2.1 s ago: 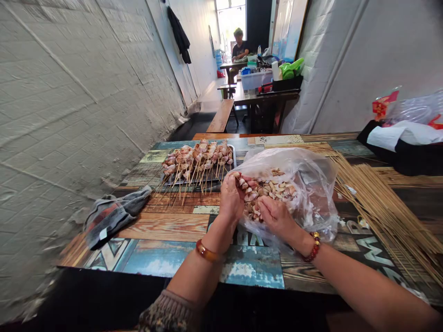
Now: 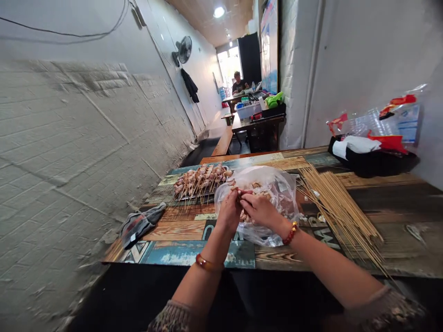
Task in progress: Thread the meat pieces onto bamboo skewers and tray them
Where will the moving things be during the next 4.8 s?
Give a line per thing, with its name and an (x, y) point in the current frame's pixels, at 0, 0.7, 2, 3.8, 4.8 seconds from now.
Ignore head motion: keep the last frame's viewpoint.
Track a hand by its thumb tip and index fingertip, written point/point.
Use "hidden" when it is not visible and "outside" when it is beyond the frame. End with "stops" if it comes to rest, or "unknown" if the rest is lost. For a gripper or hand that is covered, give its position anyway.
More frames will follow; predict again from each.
bamboo skewer with meat: (239, 196) (252, 206) (248, 199) (249, 197) (243, 197)
left hand: (239, 189)/(243, 192) (256, 207)/(256, 215) (248, 192)/(253, 203) unknown
right hand: (242, 199)/(241, 206) (251, 190)/(247, 189) (248, 189)/(247, 192) (249, 189)/(247, 195) (244, 200)/(242, 201)

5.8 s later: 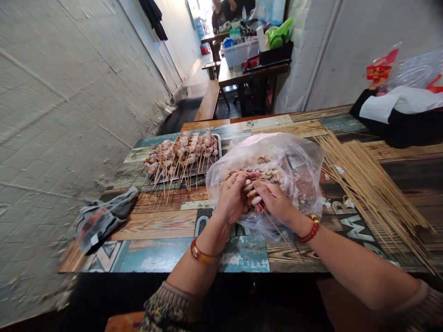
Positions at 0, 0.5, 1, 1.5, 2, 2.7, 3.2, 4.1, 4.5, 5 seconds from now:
bamboo skewer with meat: (252, 194) (244, 188) (245, 186) (247, 184) (244, 185) (242, 185) (241, 187) (260, 176) (270, 175) (264, 174)
left hand: (249, 174)/(252, 176) (239, 170)/(245, 172) (243, 171)/(249, 177) (246, 173)/(253, 175) (243, 172)/(247, 176) (236, 169)/(241, 169) (234, 168)/(238, 172) (225, 165)/(231, 164) (234, 171)/(237, 173) (248, 184)/(250, 183)
right hand: (253, 182)/(250, 196) (245, 193)/(250, 205) (248, 192)/(253, 206) (251, 191)/(254, 203) (249, 193)/(254, 205) (249, 193)/(249, 205) (248, 196)/(250, 208) (262, 178)/(257, 178) (264, 177)/(262, 178) (263, 180)/(256, 177)

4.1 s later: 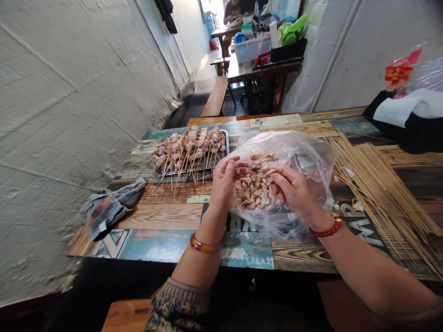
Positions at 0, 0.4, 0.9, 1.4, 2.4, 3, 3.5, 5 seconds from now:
bamboo skewer with meat: (269, 172) (279, 172) (273, 171) (270, 172) (267, 176) (260, 175) stops
small raw meat piece: hidden hidden hidden (252, 174) (243, 168) (243, 168) (244, 167) (247, 166)
left hand: (235, 160)/(240, 160) (243, 167)/(245, 169) (255, 180)/(257, 180) (254, 181)/(256, 182) (244, 166)/(244, 161) (244, 166)/(242, 163) (247, 167)/(247, 162) (252, 166)/(246, 167)
right hand: (272, 175)/(266, 175) (273, 174)/(270, 175) (272, 177)/(265, 174) (270, 179)/(263, 178) (267, 182)/(261, 181) (264, 185)/(258, 183) (264, 185)/(256, 183) (262, 186)/(254, 169)

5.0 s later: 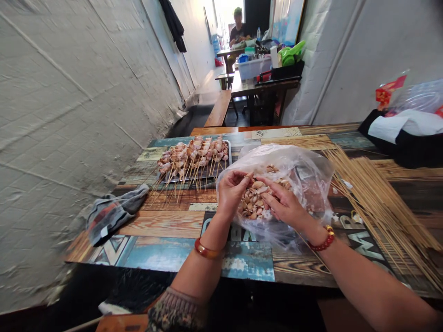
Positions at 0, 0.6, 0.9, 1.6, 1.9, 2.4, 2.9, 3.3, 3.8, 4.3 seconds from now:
small raw meat piece: (249, 175) (251, 176) (252, 178) (253, 179) (253, 179) (255, 180) (257, 180) (256, 178) (249, 178) hidden
left hand: (254, 176)/(248, 176) (256, 178)/(251, 178) (256, 181)/(254, 180) (257, 182)/(254, 182) (256, 183)/(253, 182) (257, 182)/(254, 183) (258, 184)/(256, 184) (258, 180)/(255, 178) (250, 174)/(253, 177) (261, 181)/(266, 184)
right hand: (264, 195)/(256, 178) (266, 195)/(257, 178) (267, 197)/(259, 174) (268, 198)/(255, 177) (267, 196)/(257, 177) (265, 194)/(258, 177) (266, 191)/(260, 180) (264, 191)/(259, 178) (258, 197)/(258, 174) (261, 194)/(265, 208)

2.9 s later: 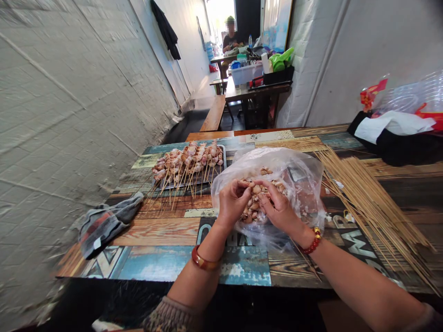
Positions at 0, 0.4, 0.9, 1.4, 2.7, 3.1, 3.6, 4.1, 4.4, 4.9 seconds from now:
bamboo skewer with meat: (259, 192) (258, 189) (249, 191) (254, 194) (252, 194) (247, 194) (242, 193) (239, 190) (238, 191) (237, 186)
small raw meat piece: (251, 184) (250, 182) (243, 183) hidden hidden hidden (235, 182) (232, 182) (231, 184) (229, 179)
left hand: (252, 188)/(250, 188) (251, 185)/(249, 182) (243, 179)/(247, 181) (254, 186)/(259, 188) (249, 182)/(254, 187) (243, 181)/(246, 185) (234, 178)/(238, 179) (228, 176)/(232, 174) (227, 176)/(229, 179) (223, 175)/(231, 174)
right hand: (259, 195)/(254, 184) (257, 195)/(253, 182) (252, 201)/(251, 178) (255, 198)/(260, 211) (255, 201)/(254, 211) (253, 203)/(251, 211) (253, 204)/(251, 213) (252, 205)/(252, 215) stops

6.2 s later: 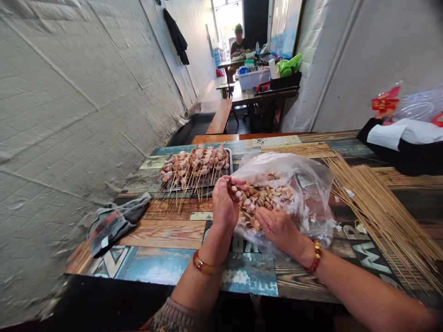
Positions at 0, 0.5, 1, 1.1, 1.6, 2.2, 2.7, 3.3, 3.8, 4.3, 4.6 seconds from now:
bamboo skewer with meat: (242, 197) (245, 194) (244, 194) (244, 194) (251, 198) (238, 185) (218, 158) (210, 164) (216, 158) stops
left hand: (227, 178)/(231, 180) (228, 177)/(235, 178) (230, 177)/(241, 180) (231, 178)/(241, 182) (245, 184)/(247, 188) (222, 180)/(233, 180) (240, 186)/(244, 186) (241, 185)/(247, 187) (244, 187)/(247, 189) (249, 184)/(250, 183) (249, 184)/(251, 182)
right hand: (258, 216)/(257, 225) (259, 214)/(257, 224) (259, 212)/(256, 223) (259, 212)/(257, 224) (257, 211)/(259, 225) (259, 208)/(259, 207) (233, 168)/(235, 174) (219, 174)/(219, 175) (231, 167)/(229, 165) (305, 222)/(303, 226) (353, 203)/(345, 203)

